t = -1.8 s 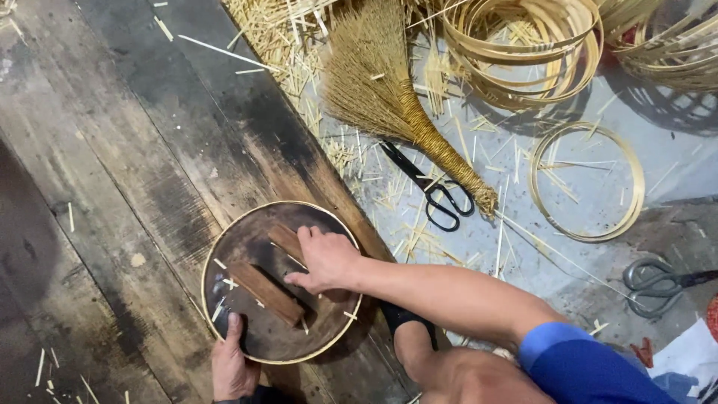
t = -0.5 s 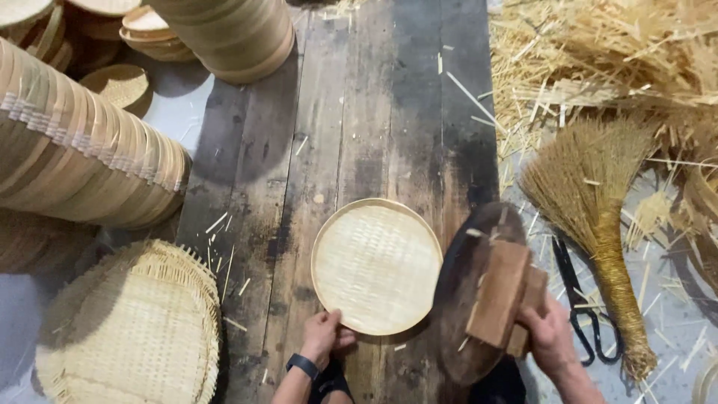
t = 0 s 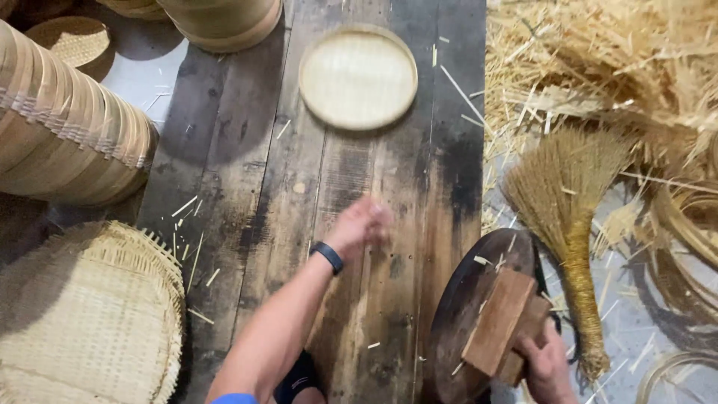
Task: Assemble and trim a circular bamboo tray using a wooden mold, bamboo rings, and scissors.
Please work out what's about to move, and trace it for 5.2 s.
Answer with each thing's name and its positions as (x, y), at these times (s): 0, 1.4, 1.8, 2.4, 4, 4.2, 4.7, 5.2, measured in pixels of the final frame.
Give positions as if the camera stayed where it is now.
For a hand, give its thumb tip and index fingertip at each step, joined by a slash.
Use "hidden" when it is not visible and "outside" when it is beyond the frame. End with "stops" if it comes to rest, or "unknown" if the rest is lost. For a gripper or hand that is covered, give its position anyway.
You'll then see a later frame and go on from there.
round dark wooden mold with two handles: (491, 320) (411, 246) stops
round rimmed bamboo tray: (358, 79) (367, 1) stops
round woven bamboo mat: (84, 320) (102, 288) (134, 271) (63, 217) (124, 285) (133, 282) (121, 266) (263, 254)
left hand: (378, 216)/(375, 217) (199, 312)/(157, 307) (200, 304)/(176, 294) outside (213, 285)/(212, 285) (201, 277)/(197, 273) (177, 267)/(174, 262) unknown
right hand: (523, 339)/(515, 316) (550, 307)/(539, 309) unknown

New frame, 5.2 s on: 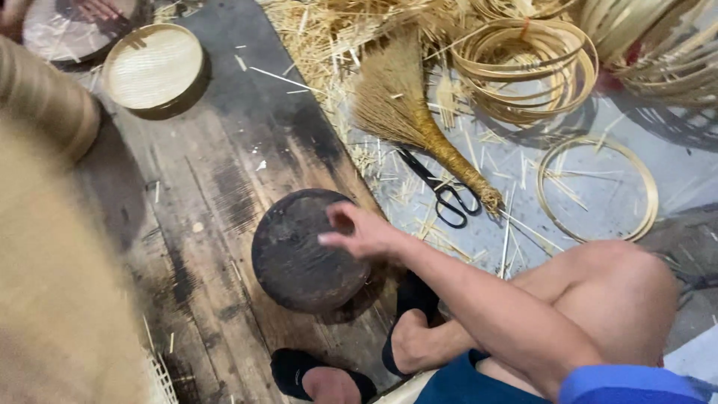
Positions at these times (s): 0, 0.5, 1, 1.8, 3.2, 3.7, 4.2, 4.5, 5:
round woven bamboo mat: (172, 353) (290, 251) (292, 262) (297, 265) (293, 245) stops
tied bundle of bamboo rings: (525, 67) (525, 67) (525, 67) (525, 67) (539, 88) (410, 47) (276, 4) hidden hidden
right hand: (324, 241)/(334, 218) (350, 238)/(354, 233) (362, 249)/(369, 246) (368, 260)/(378, 251) (506, 107)/(510, 96) unknown

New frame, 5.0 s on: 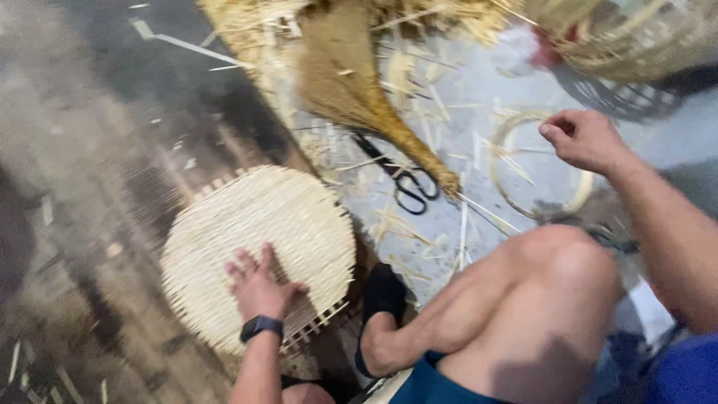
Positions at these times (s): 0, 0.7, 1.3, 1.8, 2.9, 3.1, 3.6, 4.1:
single bamboo ring: (542, 165) (549, 144) (350, 279) (356, 363) (269, 252) (297, 282) (272, 243) (260, 214)
left hand: (308, 288)/(266, 242) (304, 286)/(257, 243) (270, 322)/(271, 285) (206, 365)/outside (110, 316)/(136, 329) (131, 288)/(154, 300) (139, 288)/(159, 276) (189, 265)/(175, 255)
right hand: (533, 142)/(537, 137) (525, 166)/(525, 162) (296, 294)/(271, 272) outside (326, 172)/(307, 160) (321, 191)/(302, 181) (312, 175)/(303, 166) (304, 180)/(297, 163)

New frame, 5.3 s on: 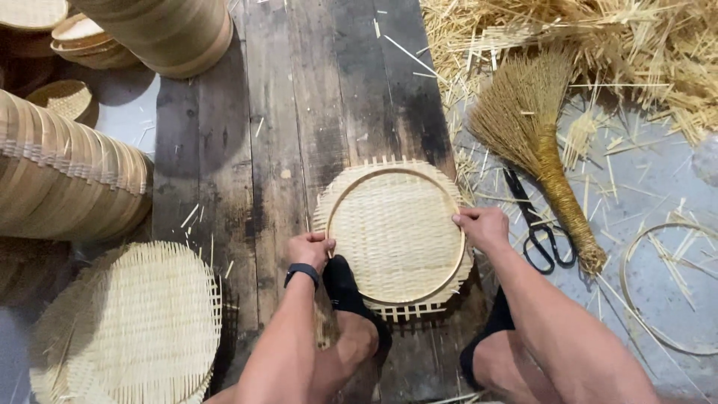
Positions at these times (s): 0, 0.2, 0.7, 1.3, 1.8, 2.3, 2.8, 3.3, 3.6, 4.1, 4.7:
single bamboo ring: (395, 235) (394, 235) (397, 232) (405, 228) (399, 235) (397, 241) (400, 251) (397, 241) (395, 234) (396, 246) (394, 235)
left hand: (333, 239)/(326, 234) (329, 242)/(323, 239) (344, 211)/(332, 200) (378, 173)/(377, 169) (375, 171)/(374, 166) (374, 179)/(373, 178) (373, 182)/(375, 184) (369, 176)/(370, 181) (367, 169)/(363, 180) (340, 185)/(337, 201) (321, 234)/(320, 237)
right hand: (455, 215)/(462, 209) (455, 218)/(463, 212) (403, 271)/(413, 220) (383, 307)/(383, 251) (406, 297)/(408, 300) (401, 324)/(416, 339) (376, 323)/(376, 279) (383, 220)/(384, 208) (385, 164)/(386, 173) (414, 178)/(410, 188) (524, 173)/(551, 177)

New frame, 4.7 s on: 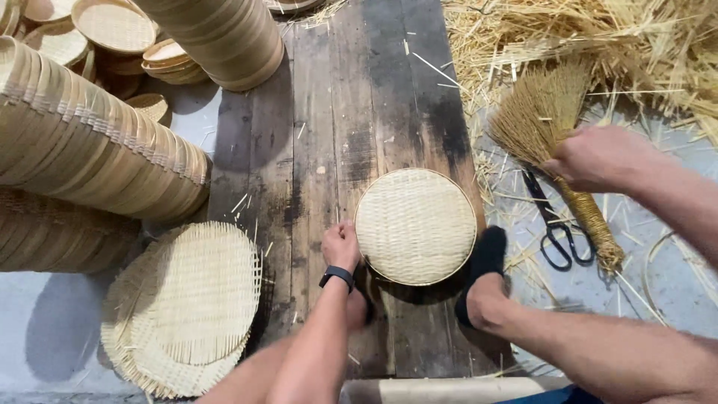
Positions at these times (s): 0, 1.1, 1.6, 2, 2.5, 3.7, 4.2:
round dark wooden mold with two handles: hidden (439, 200) (429, 241) (422, 238) (430, 236) (433, 250) (429, 255)
round woven bamboo mat: (415, 226) (440, 205) (429, 243) (422, 239) (430, 238) (432, 252) (429, 257)
single bamboo ring: (415, 227) (440, 203) (429, 242) (422, 239) (430, 237) (433, 251) (429, 256)
large black scissors: (554, 222) (554, 222) (554, 222) (547, 246) (528, 258) (496, 218) (500, 223)
left hand: (349, 221)/(349, 225) (352, 178)/(363, 184) (407, 220)/(364, 210) (447, 238)/(393, 201) (458, 244)/(405, 201) (453, 269)/(419, 209) (432, 286)/(436, 219)
right hand: (540, 172)/(569, 178) (526, 186)/(495, 192) (525, 245)/(537, 239) (546, 282)/(567, 272) (531, 292)/(553, 290) (512, 248)/(524, 238) (512, 247)/(522, 249)

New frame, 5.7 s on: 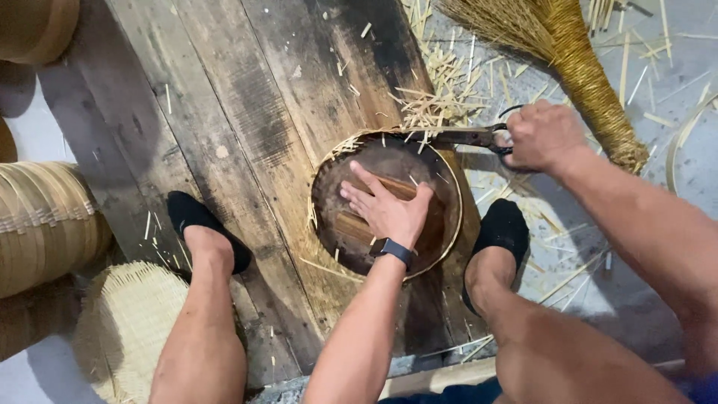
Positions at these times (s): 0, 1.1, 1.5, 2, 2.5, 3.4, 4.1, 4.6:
round dark wooden mold with two handles: (386, 206) (392, 212) (399, 215) (400, 214) (398, 214) (395, 211) (392, 214) (397, 225)
round woven bamboo mat: (386, 206) (392, 212) (399, 215) (400, 214) (398, 214) (395, 211) (392, 214) (397, 225)
single bamboo ring: (386, 206) (392, 212) (399, 215) (400, 214) (398, 214) (395, 211) (392, 214) (397, 225)
large black scissors: (482, 137) (443, 139) (443, 142) (452, 146) (470, 156) (483, 146) (444, 145) (533, 132)
left hand: (425, 186)/(349, 164) (424, 234)/(395, 171) (420, 245)/(421, 187) (416, 250)/(436, 212) (409, 253)/(436, 222) (417, 214)/(371, 205) (430, 213)/(361, 183) (405, 190)/(376, 172)
right hand: (497, 146)/(521, 136) (477, 141)/(489, 129) (474, 150)/(493, 140) (478, 153)/(492, 134) (491, 176)/(513, 142) (509, 158)/(533, 141) (479, 162)/(499, 144) (549, 157)/(585, 143)

